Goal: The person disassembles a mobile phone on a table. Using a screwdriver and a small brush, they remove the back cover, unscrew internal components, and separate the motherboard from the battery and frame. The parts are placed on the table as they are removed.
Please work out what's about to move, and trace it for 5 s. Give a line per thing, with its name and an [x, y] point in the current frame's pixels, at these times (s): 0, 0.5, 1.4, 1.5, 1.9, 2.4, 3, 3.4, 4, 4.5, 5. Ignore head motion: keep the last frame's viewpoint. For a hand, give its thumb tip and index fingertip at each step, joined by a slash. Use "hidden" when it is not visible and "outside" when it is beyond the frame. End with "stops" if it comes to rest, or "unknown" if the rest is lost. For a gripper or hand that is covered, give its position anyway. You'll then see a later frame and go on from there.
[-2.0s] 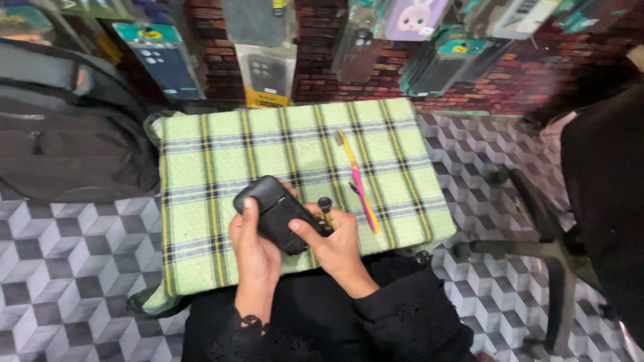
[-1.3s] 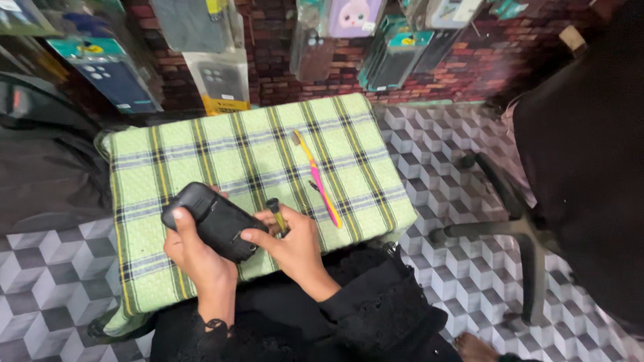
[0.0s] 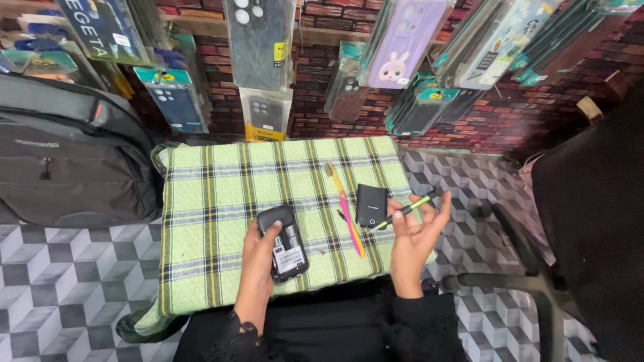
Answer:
black and yellow-green screwdriver: [404, 210] [322, 261] [300, 277] [303, 278] [302, 278] [300, 275] [295, 280] [296, 278] [294, 283] [295, 281] [295, 274]
right hand: [396, 214]/[446, 194] [309, 271]/[338, 250] [288, 288]/[318, 271] [289, 289]/[318, 270] [287, 289]/[315, 269] [289, 281]/[311, 268] [291, 291]/[308, 280] [294, 282]/[305, 278] [289, 286]/[306, 279] [290, 293]/[306, 276] [297, 282]/[304, 266]

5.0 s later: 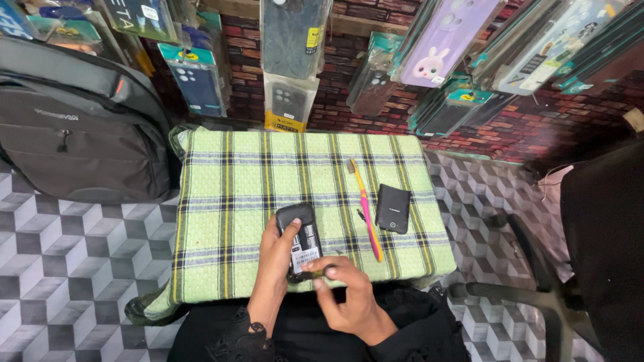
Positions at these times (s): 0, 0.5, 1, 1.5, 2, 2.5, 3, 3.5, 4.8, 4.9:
black and yellow-green screwdriver: [315, 273] [315, 270] [314, 277] [313, 275] [313, 275] [318, 267] [346, 245] [354, 234] [389, 210] [391, 210]
left hand: [296, 222]/[299, 216] [297, 221]/[299, 214] [296, 221]/[299, 217] [297, 221]/[298, 216] [297, 223]/[298, 215] [298, 221]/[299, 215] [302, 221]/[298, 216] [286, 222]/[272, 212] [290, 271]/[287, 261] [293, 269]/[289, 261]
right hand: [315, 279]/[328, 266] [312, 285]/[328, 268] [305, 283]/[325, 269] [311, 284]/[325, 268] [304, 279]/[324, 266] [321, 273]/[336, 255] [343, 255]/[370, 229] [348, 244]/[378, 224] [384, 219]/[422, 198] [386, 218]/[425, 198]

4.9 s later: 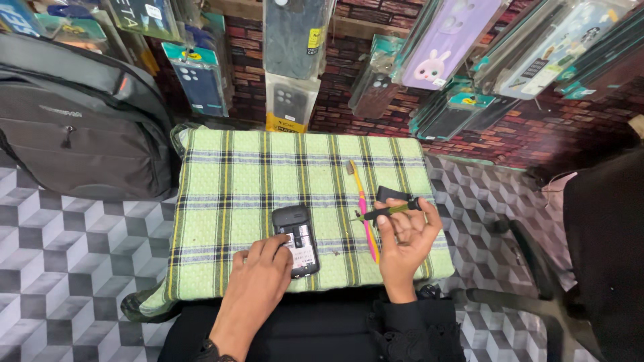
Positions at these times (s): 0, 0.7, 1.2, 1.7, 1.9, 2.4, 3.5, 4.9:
black mobile phone: [297, 241] [297, 241] [290, 239] [286, 238] stops
black and yellow-green screwdriver: [386, 210] [409, 214] [323, 259] [304, 264] stops
left hand: [288, 268]/[284, 260] [323, 239]/[331, 228] [273, 232]/[272, 214] [271, 232]/[270, 215] [268, 231]/[270, 215] [268, 230]/[268, 216] [275, 233]/[270, 217] [275, 232]/[272, 216]
right hand: [382, 219]/[420, 199] [402, 222]/[441, 204] [319, 269]/[345, 246] [298, 270]/[315, 253] [298, 271]/[313, 254] [297, 273]/[313, 255] [307, 276]/[316, 264] [309, 271]/[318, 258]

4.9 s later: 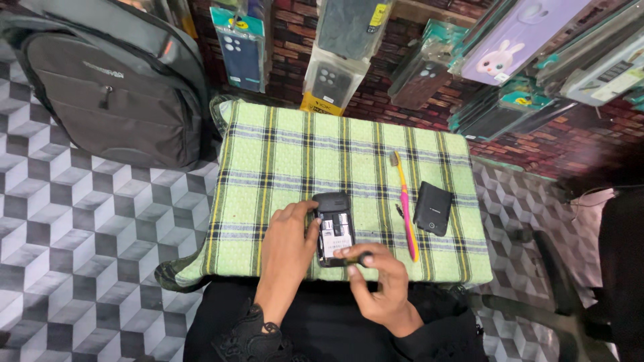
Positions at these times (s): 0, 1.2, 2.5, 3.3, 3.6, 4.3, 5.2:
black and yellow-green screwdriver: [349, 260] [349, 261] [356, 258] [348, 258] [348, 257] [400, 227] [428, 213]
left hand: [315, 220]/[312, 204] [317, 219]/[313, 204] [316, 217]/[315, 206] [316, 217]/[314, 207] [315, 218]/[314, 209] [323, 263]/[323, 254] [315, 265]/[311, 266]
right hand: [350, 265]/[367, 254] [350, 265]/[361, 255] [343, 265]/[375, 248] [342, 266]/[358, 249] [338, 266]/[357, 248] [385, 233]/[432, 217] [415, 217]/[464, 198]

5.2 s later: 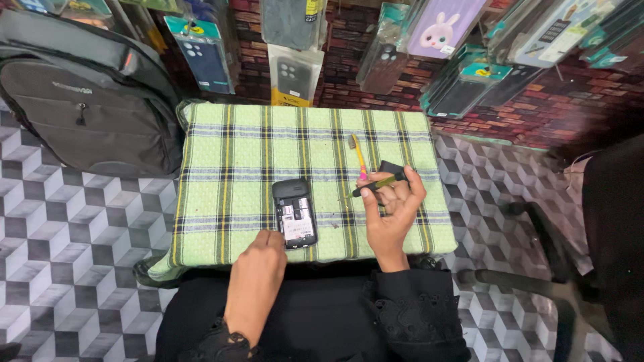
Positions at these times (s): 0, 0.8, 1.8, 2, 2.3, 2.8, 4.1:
black and yellow-green screwdriver: [375, 185] [374, 182] [320, 212] [295, 227] [292, 225] [292, 227] [375, 200]
left hand: [278, 246]/[275, 247] [281, 252]/[278, 254] [274, 238]/[271, 234] [277, 239]/[272, 235] [277, 238]/[272, 232] [278, 238]/[274, 233] [326, 225]/[327, 219]
right hand: [365, 191]/[405, 167] [363, 189]/[399, 163] [312, 222]/[342, 189] [285, 239]/[304, 210] [282, 236]/[299, 211] [284, 237]/[297, 213] [364, 208]/[411, 177]

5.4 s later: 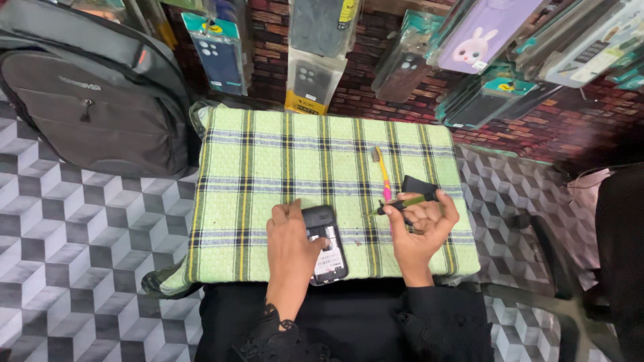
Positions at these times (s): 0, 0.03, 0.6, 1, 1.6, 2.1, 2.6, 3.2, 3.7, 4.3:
black mobile phone: [324, 245] [324, 246] [325, 246] [324, 243] [330, 237] [313, 234] [325, 236] [331, 236] [328, 237] [326, 236]
black and yellow-green screwdriver: [404, 203] [402, 204] [386, 234] [351, 244] [367, 246] [332, 286] [350, 296] [374, 300] [358, 302] [368, 301]
left hand: [326, 244]/[296, 199] [325, 244]/[298, 201] [320, 233]/[305, 210] [317, 232]/[304, 209] [341, 235]/[342, 197] [310, 200]/[320, 190] [301, 196]/[337, 185] [290, 192]/[331, 182] [305, 198]/[338, 186] [294, 200]/[329, 183]
right hand: [388, 208]/[436, 190] [387, 209]/[435, 190] [363, 232]/[376, 206] [326, 252]/[343, 236] [345, 237]/[355, 224] [335, 286]/[320, 260] [318, 285]/[331, 269] [333, 285]/[347, 269] [323, 290]/[334, 272] [328, 286]/[335, 260]

